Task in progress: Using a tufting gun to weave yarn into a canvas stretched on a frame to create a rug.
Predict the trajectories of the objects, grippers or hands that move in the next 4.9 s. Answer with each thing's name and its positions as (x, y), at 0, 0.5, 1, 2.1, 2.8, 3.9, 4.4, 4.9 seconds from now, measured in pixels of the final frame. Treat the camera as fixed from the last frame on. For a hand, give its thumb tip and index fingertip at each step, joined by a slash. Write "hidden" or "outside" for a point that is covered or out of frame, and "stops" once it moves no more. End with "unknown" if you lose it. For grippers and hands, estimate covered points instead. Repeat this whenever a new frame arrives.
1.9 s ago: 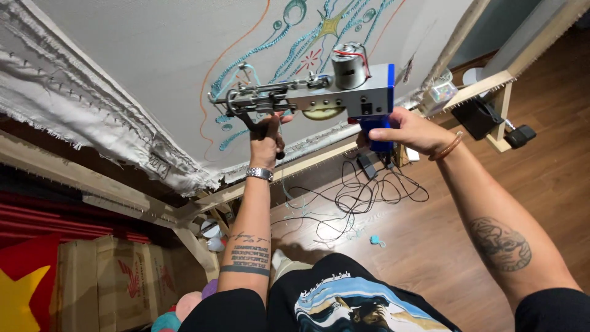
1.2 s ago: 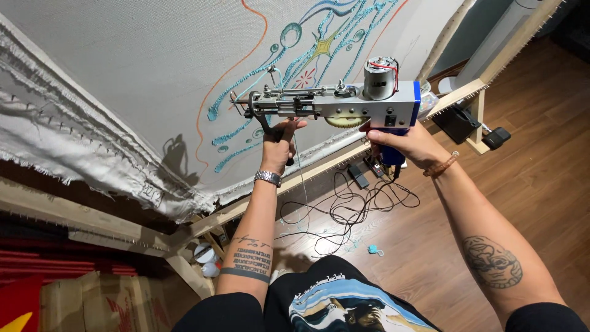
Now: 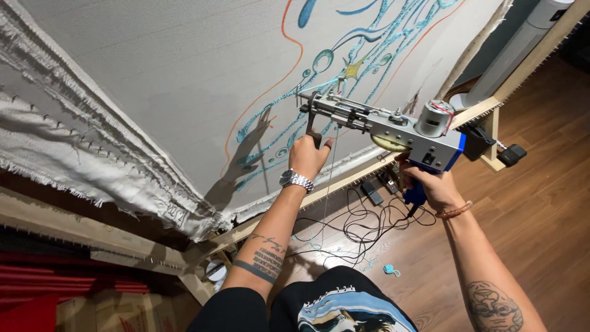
blue and silver tufting gun: (395, 131) (392, 141) (386, 147) (389, 149) (389, 145) (366, 133) (344, 132) (343, 127)
left hand: (333, 143)/(317, 145) (321, 144)/(307, 147) (318, 149)/(301, 149) (321, 146)/(304, 145) (322, 143)/(305, 143) (301, 123)/(287, 127) (285, 117)/(274, 122) (284, 114)/(272, 120)
right hand: (404, 170)/(407, 172) (392, 176)/(395, 177) (385, 181)/(390, 182) (386, 188)/(390, 193) (387, 184)/(393, 188) (355, 169)/(351, 164) (327, 168)/(326, 161) (328, 168)/(325, 156)

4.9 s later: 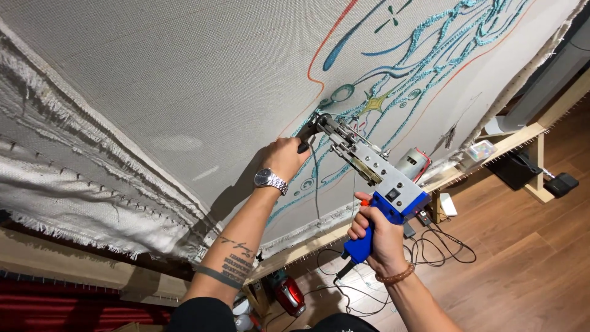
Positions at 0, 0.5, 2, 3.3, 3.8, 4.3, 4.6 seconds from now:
blue and silver tufting gun: (373, 165) (376, 162) (379, 158) (384, 158) (384, 159) (385, 156) (389, 156)
left hand: (311, 149)/(298, 154) (312, 145)/(298, 154) (312, 142)/(297, 150) (320, 141)/(304, 147) (317, 143)/(304, 151) (319, 138)/(307, 146) (320, 140)/(307, 147)
right hand: (360, 209)/(355, 196) (366, 205)/(360, 195) (370, 205)/(364, 193) (379, 204)/(373, 193) (380, 203)/(373, 195) (382, 201)/(375, 194) (383, 200)/(386, 207)

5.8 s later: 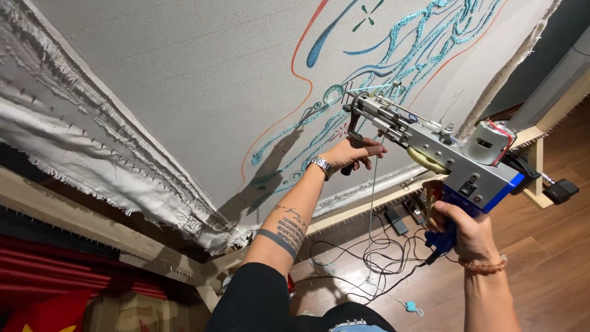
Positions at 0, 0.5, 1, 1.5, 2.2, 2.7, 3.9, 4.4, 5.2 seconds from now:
blue and silver tufting gun: (435, 153) (429, 155) (413, 158) (399, 160) (396, 157) (376, 147) (348, 145) (350, 144) (365, 142)
left hand: (382, 150)/(385, 153) (374, 151)/(380, 157) (358, 160)/(366, 164) (349, 171)/(335, 172) (343, 164)/(351, 169) (333, 152)/(334, 150) (297, 130)/(287, 130) (297, 129)/(285, 139) (308, 129)/(295, 124)
right hand: (436, 203)/(447, 215) (434, 207)/(434, 203) (417, 208)/(426, 211) (403, 209)/(391, 195) (398, 203)/(387, 190) (369, 193)/(363, 180) (330, 187)/(328, 176) (338, 186)/(336, 179) (354, 184)/(352, 178)

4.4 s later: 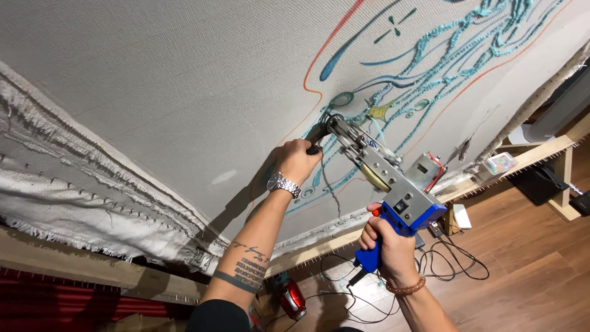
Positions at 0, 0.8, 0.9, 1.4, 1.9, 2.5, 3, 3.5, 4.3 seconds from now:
blue and silver tufting gun: (382, 170) (397, 167) (399, 167) (410, 170) (460, 180) (503, 190) (478, 183) (346, 205) (339, 211)
left hand: (320, 150)/(307, 161) (331, 150)/(317, 143) (331, 148)/(316, 159) (343, 150)/(329, 161) (408, 170)/(394, 168) (434, 178)/(436, 180) (400, 179)/(409, 189) (296, 234)/(306, 251) (288, 241)/(286, 243)
right hand: (370, 219)/(367, 210) (387, 215)/(384, 208) (391, 215)/(386, 208) (404, 219)/(416, 237) (472, 237)/(481, 243) (523, 256)/(529, 259) (515, 232)/(500, 217) (406, 144)/(400, 146) (371, 126)/(370, 126)

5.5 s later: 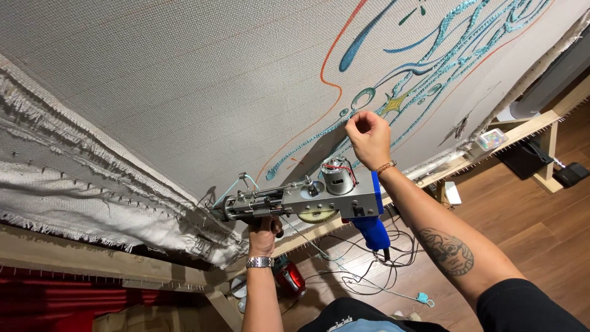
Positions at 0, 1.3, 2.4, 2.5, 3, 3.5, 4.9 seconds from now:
blue and silver tufting gun: (316, 202) (303, 211) (302, 214) (301, 214) (304, 216) stops
left hand: (269, 215)/(272, 220) (255, 222)/(261, 224) (253, 223)/(256, 227) (253, 224)/(256, 227) (254, 224)/(257, 226) (255, 221)/(258, 224) (235, 261)/(238, 266)
right hand: (348, 122)/(348, 123) (327, 151)/(328, 130) (322, 135)/(322, 135) (319, 133)/(321, 132) (320, 133)/(321, 132) (319, 138)/(322, 135) (325, 143)/(321, 150)

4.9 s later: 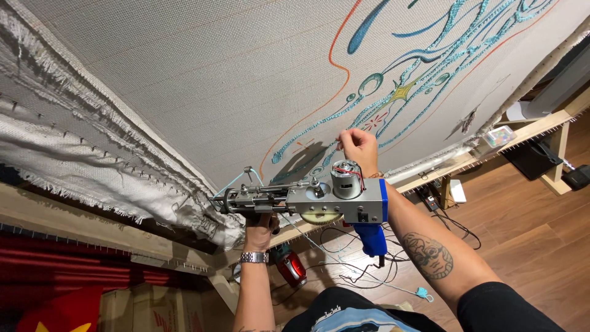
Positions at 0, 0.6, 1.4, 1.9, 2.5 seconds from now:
blue and silver tufting gun: (318, 204) (319, 206) (323, 207) (337, 207) (409, 191)
left hand: (245, 244)/(248, 250) (246, 249)/(249, 255) (275, 216)/(277, 224) (286, 218)/(291, 230) (342, 219)/(349, 220)
right hand: (342, 132)/(337, 139) (330, 135)/(333, 115) (334, 131)/(339, 101) (366, 132)/(369, 113) (481, 215)/(450, 201)

